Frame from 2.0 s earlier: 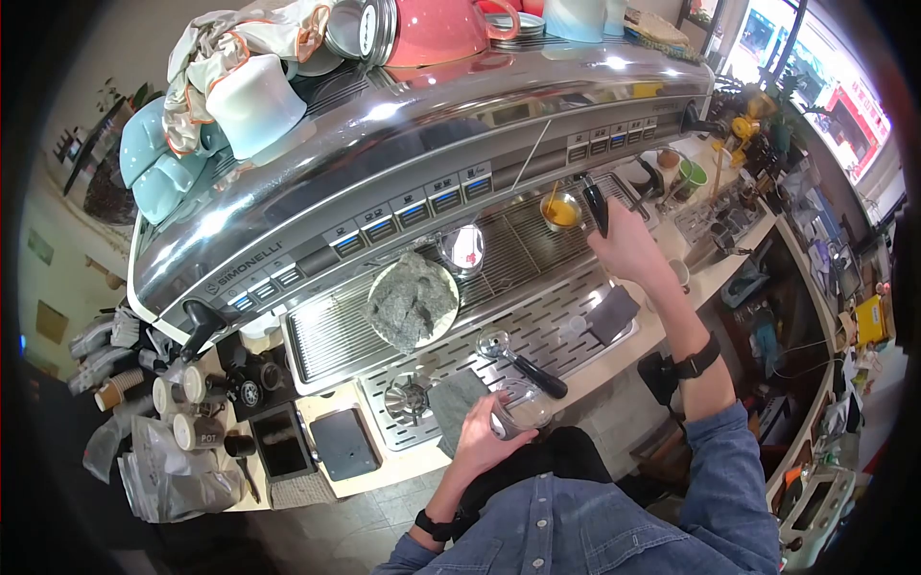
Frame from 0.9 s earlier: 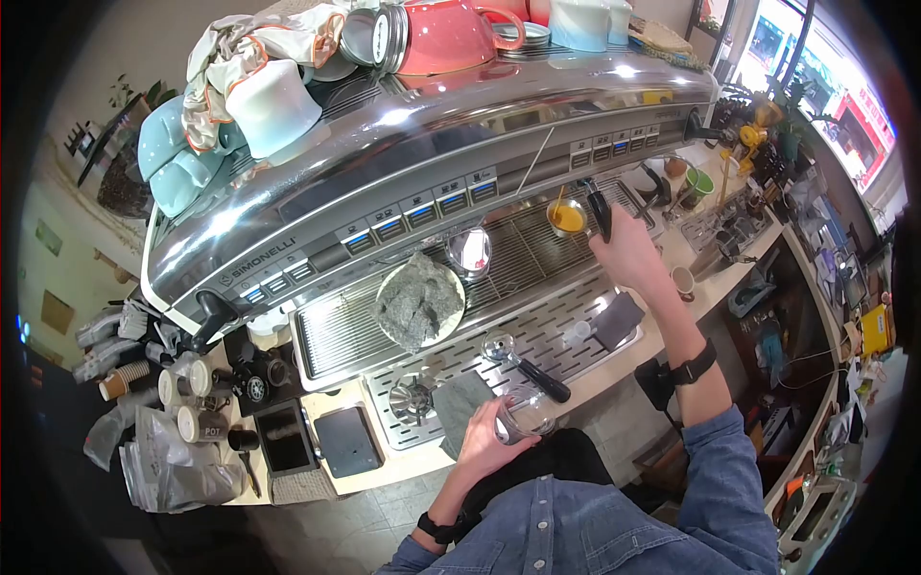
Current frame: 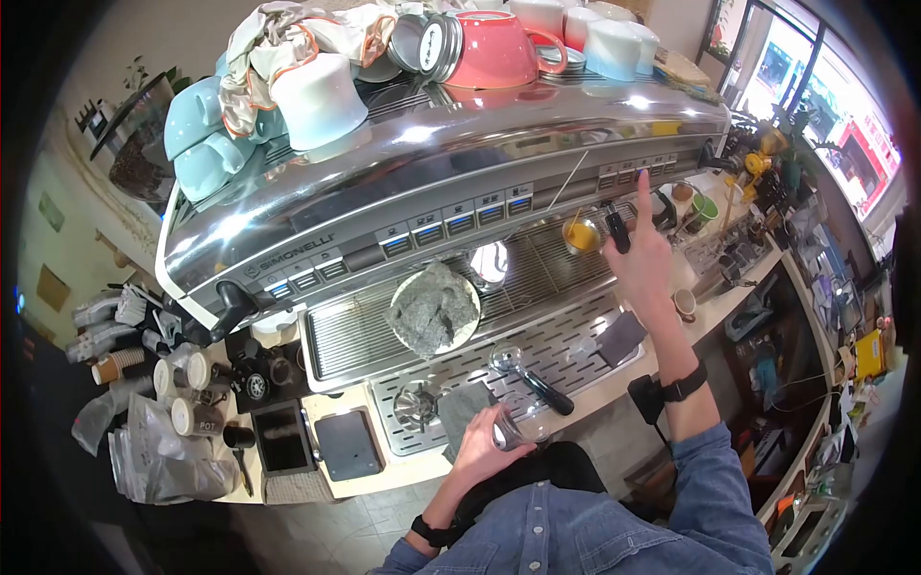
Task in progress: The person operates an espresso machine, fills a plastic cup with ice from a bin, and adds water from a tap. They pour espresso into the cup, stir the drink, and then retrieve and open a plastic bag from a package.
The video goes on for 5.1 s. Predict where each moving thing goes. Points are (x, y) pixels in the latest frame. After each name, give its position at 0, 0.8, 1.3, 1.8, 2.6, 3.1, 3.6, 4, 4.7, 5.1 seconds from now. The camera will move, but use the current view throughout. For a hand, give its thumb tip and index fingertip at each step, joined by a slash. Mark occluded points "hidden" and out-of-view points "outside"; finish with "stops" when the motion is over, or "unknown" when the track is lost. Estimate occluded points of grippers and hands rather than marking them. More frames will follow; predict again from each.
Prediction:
clear plastic cup: (522, 425) (530, 442) (624, 465) (693, 515) (601, 501) (577, 512) (581, 508) (569, 505) (630, 497) (683, 523)
translucent plastic ice scoop: hidden hidden hidden hidden hidden hidden hidden hidden (642, 554) (703, 547)
left hand: (532, 446)/(509, 409) (541, 462)/(524, 420) (620, 474)/(624, 459) (696, 517)/(691, 514) (595, 514)/(601, 493) (576, 527)/(576, 506) (588, 513)/(575, 498) (565, 518)/(572, 497) (621, 509)/(639, 483) (668, 534)/(697, 512)
right hand: (614, 242)/(651, 174) (691, 314)/(695, 311) (642, 566)/(639, 567) outside (613, 565)/(610, 569) outside outside outside (639, 572)/(633, 571) (703, 555)/(696, 570)

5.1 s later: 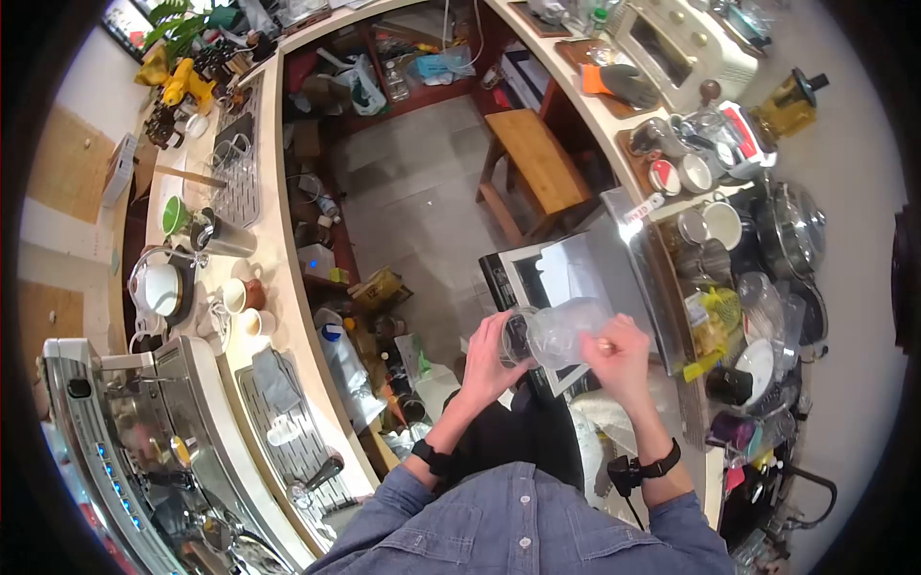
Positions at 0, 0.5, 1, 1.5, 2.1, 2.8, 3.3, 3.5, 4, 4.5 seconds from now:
clear plastic cup: (521, 336) (529, 356) (531, 343) (558, 341) (519, 342) (472, 373) (435, 408) (436, 424) (507, 441) (669, 463)
ice machine door: (515, 285) (515, 285) (515, 285) (515, 285) (515, 285) (515, 285) (537, 310) (562, 297) (624, 306) hidden
translucent plastic ice scoop: (570, 332) (575, 346) (594, 345) (630, 350) (593, 324) hidden hidden hidden hidden hidden
left hand: (529, 361)/(510, 313) (542, 375)/(523, 332) (543, 366)/(519, 319) (563, 363)/(547, 312) (541, 354)/(493, 317) (500, 375)/(445, 359) (464, 414)/(408, 389) (467, 428)/(407, 403) (534, 450)/(484, 424) (657, 485)/(683, 437)
right hand: (587, 334)/(610, 351) (555, 379)/(568, 389) (613, 357)/(639, 380) (667, 350)/(665, 368) (616, 314)/(614, 320) (556, 312)/(566, 301) (532, 372)/(542, 354) (570, 362)/(590, 349) (591, 404)/(600, 393) (623, 514)/(610, 518)

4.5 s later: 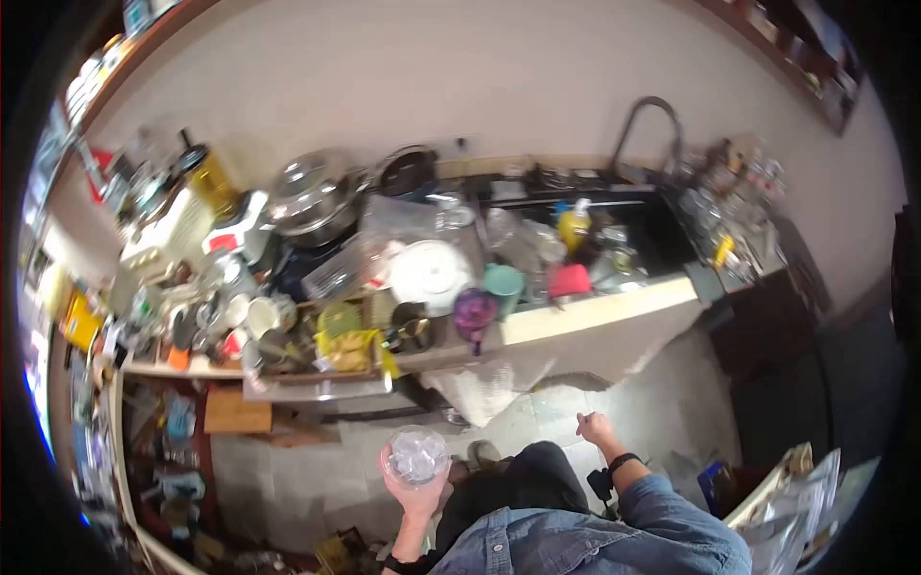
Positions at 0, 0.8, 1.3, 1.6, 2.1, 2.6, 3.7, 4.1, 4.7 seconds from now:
clear plastic cup: (417, 457) (666, 326) (653, 269) (658, 230) (662, 187) (653, 173) (649, 185) stops
black gooseneck faucet: (655, 102) (655, 102) (636, 104) stops
left hand: (447, 467)/(388, 442) (682, 347)/(653, 311) (668, 281)/(641, 258) (672, 241)/(648, 222) (672, 197)/(651, 179) (666, 181)/(643, 168) (659, 195)/(641, 179) unknown
right hand: (574, 421)/(576, 434) (722, 240)/(719, 239) (662, 162)/(658, 160) (671, 193)/(671, 189) (665, 207)/(666, 190) stops

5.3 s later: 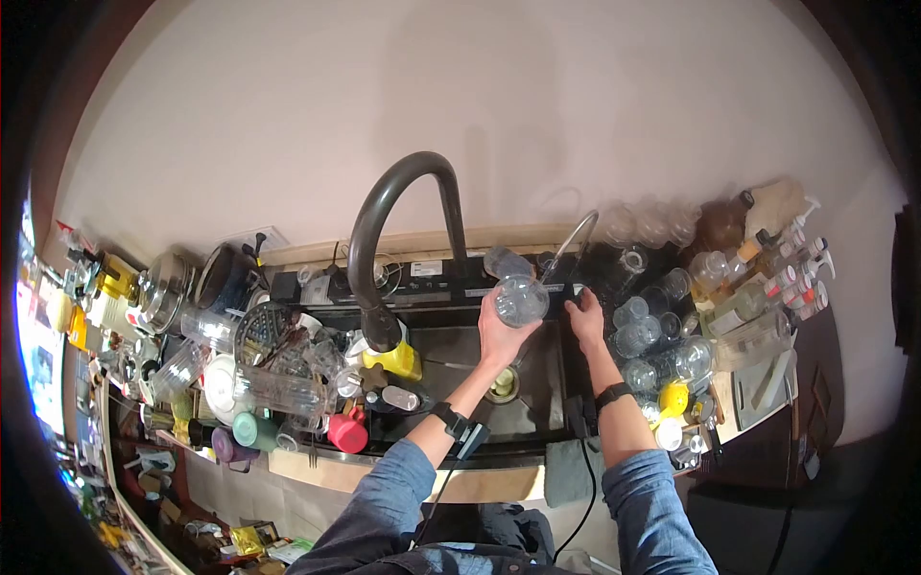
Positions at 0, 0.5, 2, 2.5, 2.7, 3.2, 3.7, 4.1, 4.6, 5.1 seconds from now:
clear plastic cup: (520, 300) (517, 305) (504, 537) outside outside hidden outside outside outside outside
left hand: (537, 322)/(501, 287) (535, 324)/(500, 290) (495, 559)/(519, 514) outside outside unknown
right hand: (566, 302)/(585, 287) (576, 287)/(587, 284) outside outside outside outside outside outside unknown

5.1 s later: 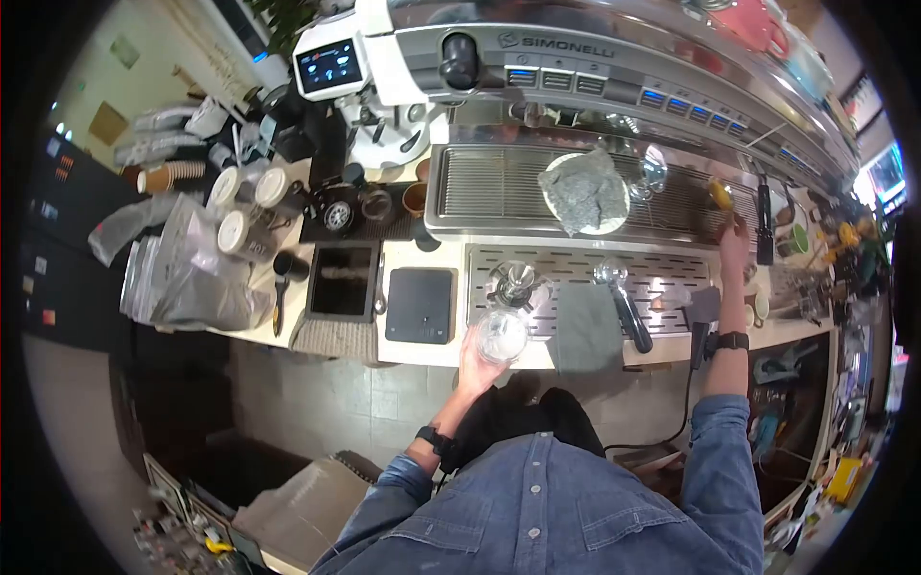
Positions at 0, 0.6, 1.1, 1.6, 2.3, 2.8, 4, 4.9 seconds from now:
small steel espresso cup: (721, 197) (720, 227) (568, 321) (538, 318) (531, 320) (530, 320) (552, 322) (536, 318)
left hand: (514, 359)/(490, 323) (516, 352)/(494, 320) (512, 355)/(493, 318) (509, 356)/(492, 314) (509, 355)/(492, 314) (507, 356)/(492, 314) (490, 364)/(473, 326) (480, 371)/(475, 344)
right hand: (729, 213)/(729, 213) (724, 253)/(717, 261) (585, 349)/(583, 353) (556, 349)/(561, 347) (551, 352)/(555, 347) (546, 357)/(547, 354) (554, 356)/(559, 352) (544, 354)/(551, 351)

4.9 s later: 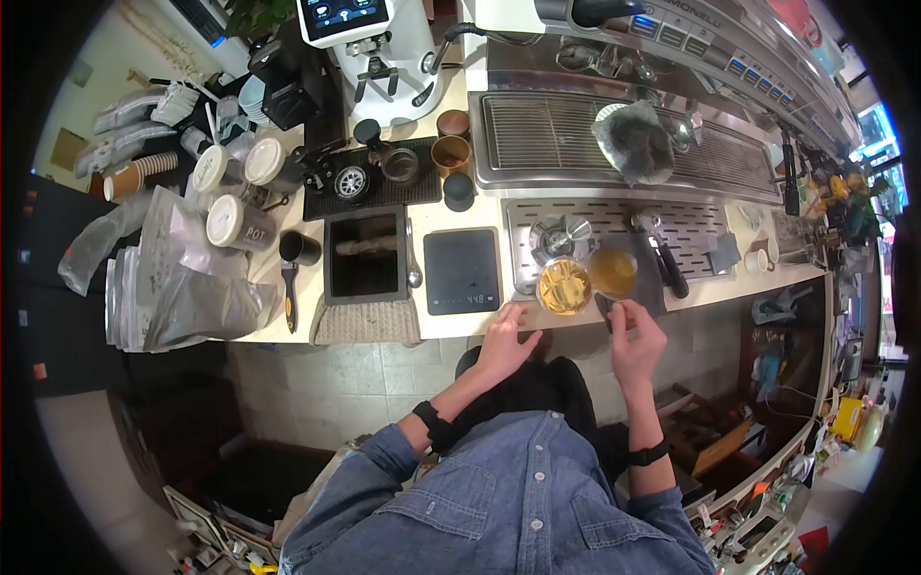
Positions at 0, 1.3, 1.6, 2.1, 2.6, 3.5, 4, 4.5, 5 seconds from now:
small steel espresso cup: (612, 273) (755, 317) (768, 321) (753, 285) (762, 265) (792, 241) (792, 222) (792, 202) (792, 195)
steel steam wand: hidden (799, 159) (799, 159) (799, 159) (791, 147) (785, 177) (801, 181) (777, 175) (770, 175)
left hand: (539, 334)/(531, 306) (744, 338)/(753, 298) (764, 341)/(773, 306) (754, 305)/(755, 268) (765, 283)/(759, 248) (796, 254)/(789, 227) (798, 233)/(787, 208) (799, 213)/(788, 194) (792, 205)/(789, 186)
right hand: (619, 308)/(623, 304) (756, 342)/(750, 344) (768, 346)/(762, 346) (776, 303)/(774, 301) (801, 168)/(806, 158) (799, 193)/(798, 191) (816, 199)/(816, 186) (792, 204)/(787, 200) (780, 202)/(776, 199)

